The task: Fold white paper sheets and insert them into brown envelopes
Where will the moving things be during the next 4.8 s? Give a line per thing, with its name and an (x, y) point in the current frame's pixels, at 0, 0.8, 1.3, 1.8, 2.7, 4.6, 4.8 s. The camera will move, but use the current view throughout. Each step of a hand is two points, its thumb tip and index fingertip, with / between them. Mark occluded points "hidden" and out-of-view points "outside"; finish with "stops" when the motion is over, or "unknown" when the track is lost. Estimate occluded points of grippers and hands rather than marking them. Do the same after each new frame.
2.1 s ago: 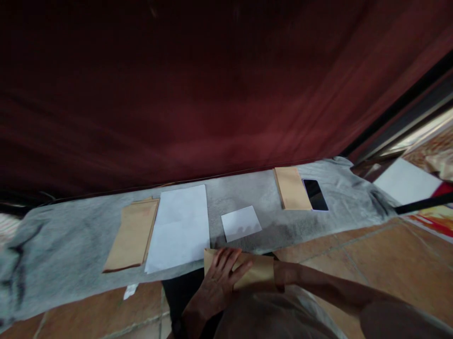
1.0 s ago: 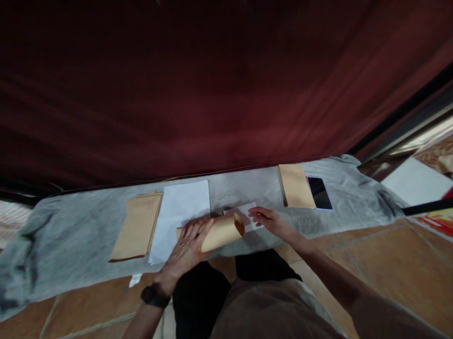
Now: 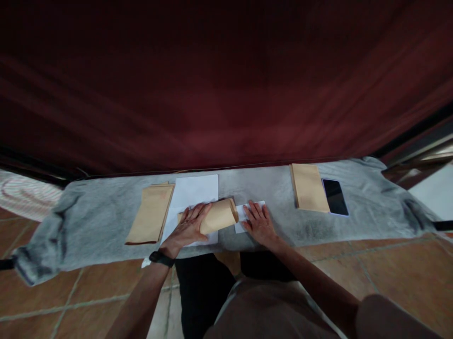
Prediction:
brown envelope: (211, 218) (213, 218) (213, 218) (212, 219) (231, 219) (243, 202) (243, 202)
folded white paper: (248, 217) (252, 217) (254, 207) (251, 213) hidden hidden hidden
left hand: (205, 235)/(210, 205) (205, 236)/(211, 207) (205, 236)/(211, 207) (207, 236)/(212, 207) (227, 236)/(231, 206) (236, 223)/(237, 212) (240, 226)/(238, 213)
right hand: (245, 223)/(244, 208) (264, 214)/(264, 210) (268, 207)/(269, 208) (263, 211)/(265, 212) (253, 213)/(249, 216) (260, 225)/(259, 211) (260, 225)/(256, 213)

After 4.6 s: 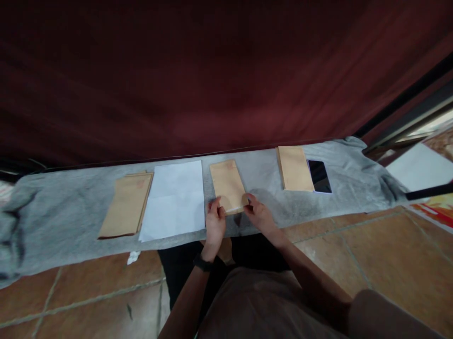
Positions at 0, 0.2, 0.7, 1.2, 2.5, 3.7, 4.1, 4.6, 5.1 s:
left hand: (221, 209)/(221, 198) (224, 210)/(223, 198) (232, 209)/(233, 199) (233, 170)/(232, 161) (231, 219)/(233, 208) (230, 216)/(233, 209) (230, 215)/(232, 209) (228, 213)/(232, 208) (226, 217)/(233, 210)
right hand: (246, 208)/(245, 196) (246, 209)/(242, 198) (242, 210)/(236, 200) (241, 210)/(235, 199) (241, 203)/(234, 197) (228, 205)/(220, 196) (242, 210)/(235, 207) (242, 208)/(236, 207) (239, 223)/(234, 210)

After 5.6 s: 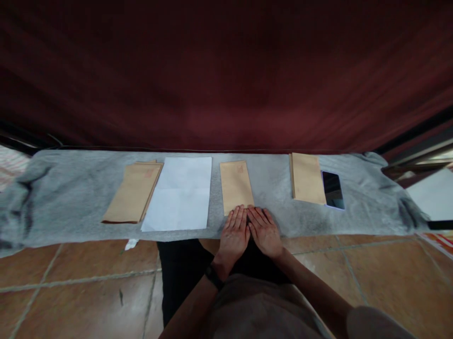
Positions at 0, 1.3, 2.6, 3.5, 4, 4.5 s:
left hand: (245, 227)/(246, 211) (235, 226)/(235, 209) (249, 219)/(247, 201) unknown
right hand: (250, 225)/(245, 211) (253, 223)/(250, 209) (255, 225)/(251, 210) (241, 222)/(239, 209) (248, 207)/(245, 197) (245, 212)/(240, 216)

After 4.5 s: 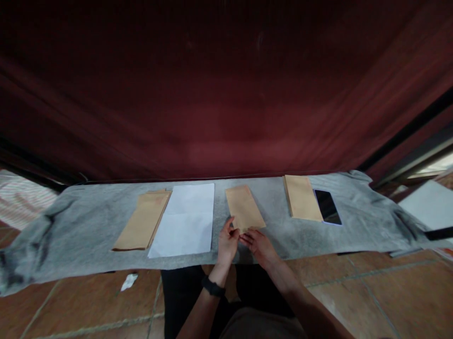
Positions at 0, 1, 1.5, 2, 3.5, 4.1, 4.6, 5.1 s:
left hand: (238, 231)/(234, 218) (248, 208)/(247, 196) (252, 210)/(253, 200) (248, 243)/(249, 227) (233, 242)/(242, 232) stops
right hand: (247, 231)/(243, 237) (251, 241)/(246, 227) stops

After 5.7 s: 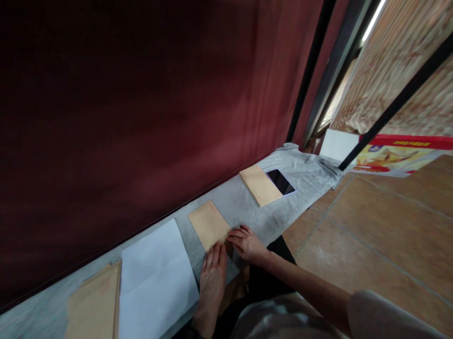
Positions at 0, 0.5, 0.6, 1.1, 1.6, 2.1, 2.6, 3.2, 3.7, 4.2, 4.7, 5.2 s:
left hand: (219, 261)/(226, 246) (231, 260)/(231, 246) (231, 260)/(231, 244) (229, 259)/(229, 244) (225, 232)/(222, 220) (221, 219)/(217, 208) (235, 258)/(230, 240) (242, 271)/(234, 249) stops
right hand: (231, 246)/(225, 241) (218, 238)/(211, 228) (216, 232)/(209, 221) (215, 229)/(211, 216) (237, 259)/(227, 245) (238, 258)/(227, 246) (242, 258)/(230, 248) (219, 230)/(215, 220) (221, 225)/(216, 215) (231, 243)/(222, 233) stops

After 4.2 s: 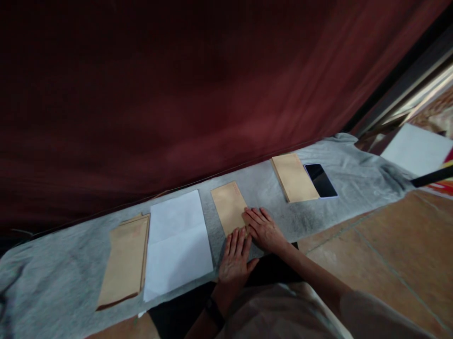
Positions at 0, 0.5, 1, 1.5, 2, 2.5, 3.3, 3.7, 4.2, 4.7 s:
left hand: (256, 258)/(251, 235) (256, 258)/(251, 235) (256, 259)/(250, 236) (257, 260)/(250, 237) (248, 222)/(246, 208) (241, 202)/(238, 190) (253, 255)/(250, 235) (252, 254)/(251, 235) (252, 254)/(251, 235) (248, 225)/(247, 210)
right hand: (250, 229)/(242, 217) (250, 229)/(242, 217) (250, 230)/(242, 218) (251, 233)/(242, 222) (257, 248)/(247, 234) (257, 250)/(248, 234) (242, 228)/(237, 215) (234, 204)/(234, 191) (251, 236)/(246, 220) (259, 249)/(251, 233)

